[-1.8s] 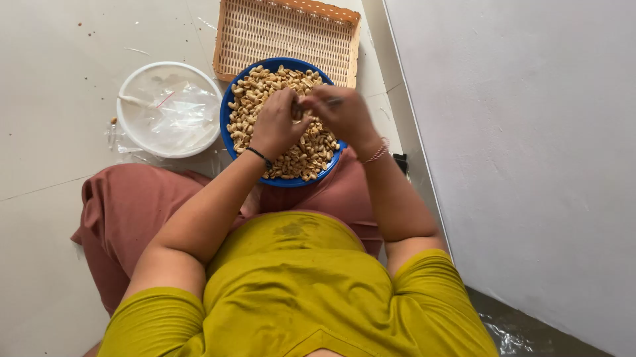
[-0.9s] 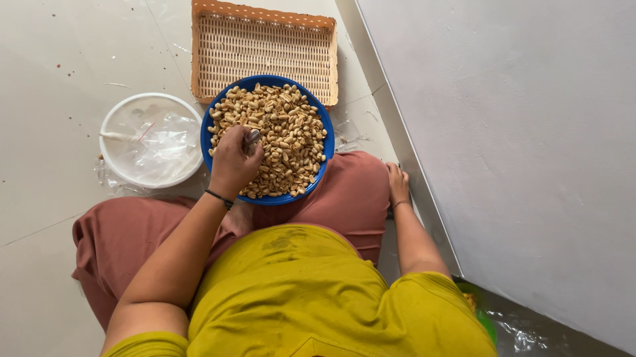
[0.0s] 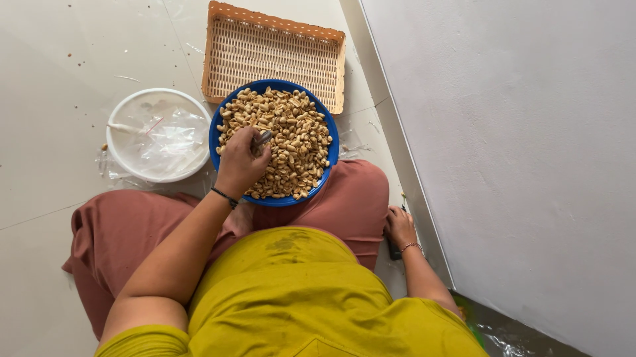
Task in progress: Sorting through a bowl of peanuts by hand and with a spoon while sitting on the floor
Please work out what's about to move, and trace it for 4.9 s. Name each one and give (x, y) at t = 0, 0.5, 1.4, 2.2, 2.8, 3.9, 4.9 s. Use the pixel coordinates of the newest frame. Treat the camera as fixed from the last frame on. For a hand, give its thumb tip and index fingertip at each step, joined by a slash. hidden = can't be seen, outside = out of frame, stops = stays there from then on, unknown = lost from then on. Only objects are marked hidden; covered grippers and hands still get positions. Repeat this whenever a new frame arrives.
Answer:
metal spoon: (262, 138) (262, 136) (291, 134) (329, 130) (325, 130) (316, 137) (304, 144)
small clear plastic bag: (257, 149) (256, 147) (276, 141) (256, 145) (261, 146) (273, 142) (279, 148)
black rectangular device: (395, 245) (395, 248) hidden hidden hidden hidden (392, 232)
left hand: (266, 147)/(259, 142) (266, 146)/(258, 141) (284, 143)/(277, 137) (267, 145)/(256, 140) (276, 149)/(262, 138) (292, 152)/(274, 138) (278, 147)/(282, 144)
right hand: (385, 219)/(383, 214) (386, 219)/(385, 212) (292, 164)/(305, 115) (338, 120)/(329, 125) (332, 120)/(321, 125) (323, 139)/(310, 134) (281, 144)/(286, 139)

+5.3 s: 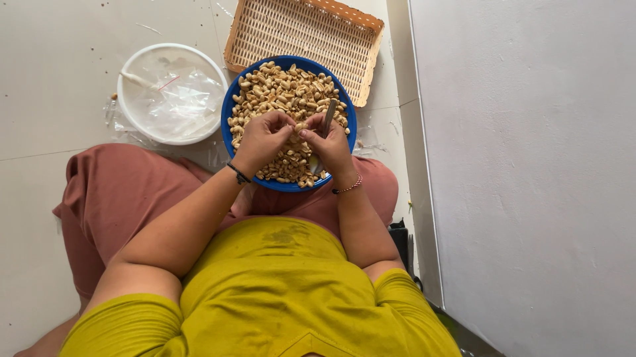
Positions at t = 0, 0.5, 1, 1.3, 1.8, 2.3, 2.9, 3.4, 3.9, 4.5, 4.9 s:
metal spoon: (324, 134) (326, 131) (329, 130) (330, 128) (321, 133) (344, 109) (397, 14) (388, 15) (422, 26) (401, 141) (401, 150)
small clear plastic bag: (297, 131) (299, 131) (298, 130) (301, 130) (303, 132) (311, 108) (379, 22) (375, 23) stops
left hand: (296, 128)/(299, 123) (301, 127)/(300, 122) (303, 125)/(304, 122) (299, 122)/(299, 119) (298, 129)/(299, 123) (297, 121)/(293, 100) (261, 90)/(261, 81) (262, 90)/(261, 81) (254, 88)/(254, 80) (203, 111)/(199, 87) (192, 96)/(190, 82)
right hand: (298, 131)/(303, 123) (302, 128)/(299, 125) (300, 127)/(301, 124) (299, 135)/(302, 123) (293, 145)/(297, 128) (322, 112)/(322, 108) (391, 22)/(385, 23) (385, 24)/(379, 24) outside (428, 116)/(404, 111) (426, 122)/(401, 119)

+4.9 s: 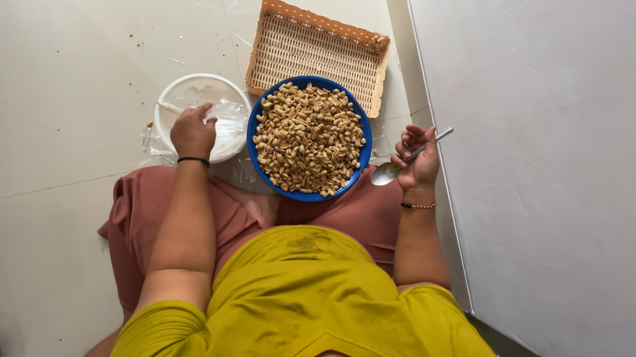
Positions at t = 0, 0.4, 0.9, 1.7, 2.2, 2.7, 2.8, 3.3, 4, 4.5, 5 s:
metal spoon: (412, 156) (404, 156) (330, 127) (338, 144) (343, 142) (337, 139) (338, 141) (334, 143) (330, 147) (316, 155) (310, 153)
small clear plastic bag: hidden (209, 116) (293, 131) (297, 132) (309, 151) (302, 142) (306, 144) (302, 148) (309, 150) (305, 151) (304, 152)
left hand: (214, 119)/(212, 107) (212, 126)/(205, 110) (301, 135)/(305, 95) (306, 139)/(303, 149) (307, 154)/(306, 152) (307, 155)/(304, 152) (303, 150)/(299, 149) (299, 152)/(298, 142) (307, 158)/(312, 146) (302, 157)/(305, 143) (305, 155)/(307, 144)
right hand: (435, 128)/(410, 127) (416, 128)/(396, 129) (299, 135)/(299, 124) (309, 138)/(308, 138) (310, 149)/(311, 148) (309, 147)/(310, 147) (314, 147)/(314, 146) (313, 151)/(300, 140) (313, 153)/(310, 153) (306, 156)/(303, 152) (303, 159)/(305, 153)

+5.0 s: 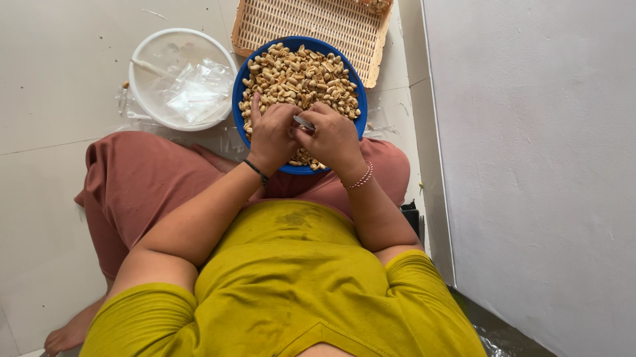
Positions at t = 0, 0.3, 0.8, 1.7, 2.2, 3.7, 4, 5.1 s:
metal spoon: (304, 123) (366, 110) (359, 106) (363, 104) (352, 98) (344, 89) (339, 99) (379, 96)
small clear plastic bag: (297, 122) (291, 124) (283, 117) (295, 112) (305, 105) (308, 101) (306, 103) (297, 105)
left hand: (299, 125)/(301, 114) (313, 124)/(292, 121) (304, 115)/(284, 113) (311, 115)/(293, 110) (308, 114)/(299, 102) (318, 101)/(308, 94) (319, 107)/(308, 95) (311, 109)/(296, 103)
right hand: (296, 129)/(298, 123) (372, 89)/(341, 89) (370, 90)/(357, 103) (388, 86)/(365, 99) (371, 72)/(349, 93) (340, 72)/(345, 92) (333, 78)/(335, 100) (393, 74)/(377, 95)

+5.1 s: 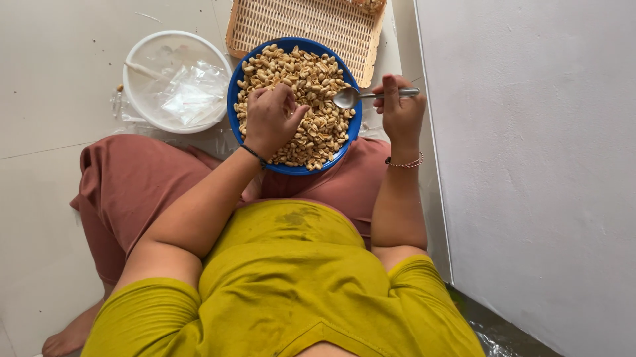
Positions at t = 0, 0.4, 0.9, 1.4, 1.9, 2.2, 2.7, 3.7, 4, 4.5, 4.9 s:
metal spoon: (375, 95) (353, 109) (355, 108) (360, 98) (332, 105) (334, 105) (328, 112) (364, 98) (345, 108) (340, 108) (366, 100)
small clear plastic bag: (293, 105) (293, 109) (297, 109) (305, 106) (308, 114) (309, 112) (306, 110) (297, 104) (293, 104) (293, 106) (300, 103)
left hand: (307, 109)/(292, 103) (311, 116)/(293, 104) (312, 117)/(297, 104) (317, 118)/(302, 104) (323, 120)/(309, 103) (323, 120)/(310, 103) (321, 116)/(310, 99) (305, 108)/(295, 101) (304, 106)/(293, 99) (305, 106)/(293, 100) (306, 106)/(298, 98)
right hand: (388, 73)/(373, 93) (365, 90)/(350, 105) (375, 90)/(356, 104) (389, 77)/(362, 92) (329, 82)/(325, 104) (332, 84)/(332, 105) (320, 101)/(329, 122) (384, 78)/(364, 96) (360, 88)/(345, 103) (360, 88)/(341, 103) (402, 82)/(372, 94)

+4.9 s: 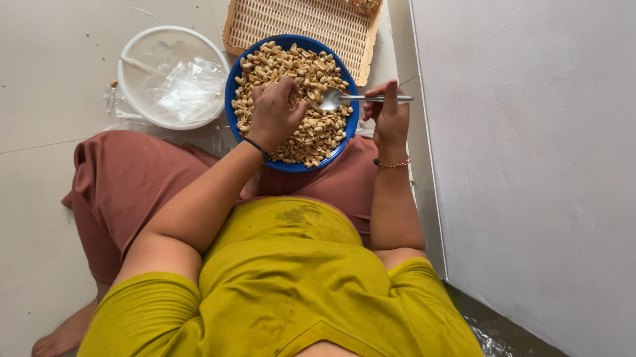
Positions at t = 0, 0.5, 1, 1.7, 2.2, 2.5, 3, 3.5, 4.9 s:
metal spoon: (363, 98) (358, 102) (338, 99) (349, 103) (358, 106) (355, 105) (371, 111) (387, 116) hidden
small clear plastic bag: (297, 101) (298, 98) (308, 100) (320, 96) (325, 103) (324, 100) (324, 104) stops
left hand: (302, 104)/(295, 96) (301, 106)/(297, 91) (306, 120)/(327, 84) (323, 102)/(321, 91) (331, 108)/(327, 97) (325, 107)/(322, 97) (329, 109)/(327, 96) (325, 106)/(323, 98) (323, 104)/(326, 100)
right hand: (397, 81)/(368, 93) (382, 88)/(359, 99) (310, 103)/(309, 94) (327, 98)/(327, 90) (333, 104)/(335, 101) (329, 103)/(331, 101) (331, 106)/(331, 103) (327, 108)/(329, 106) (329, 107)/(326, 103)

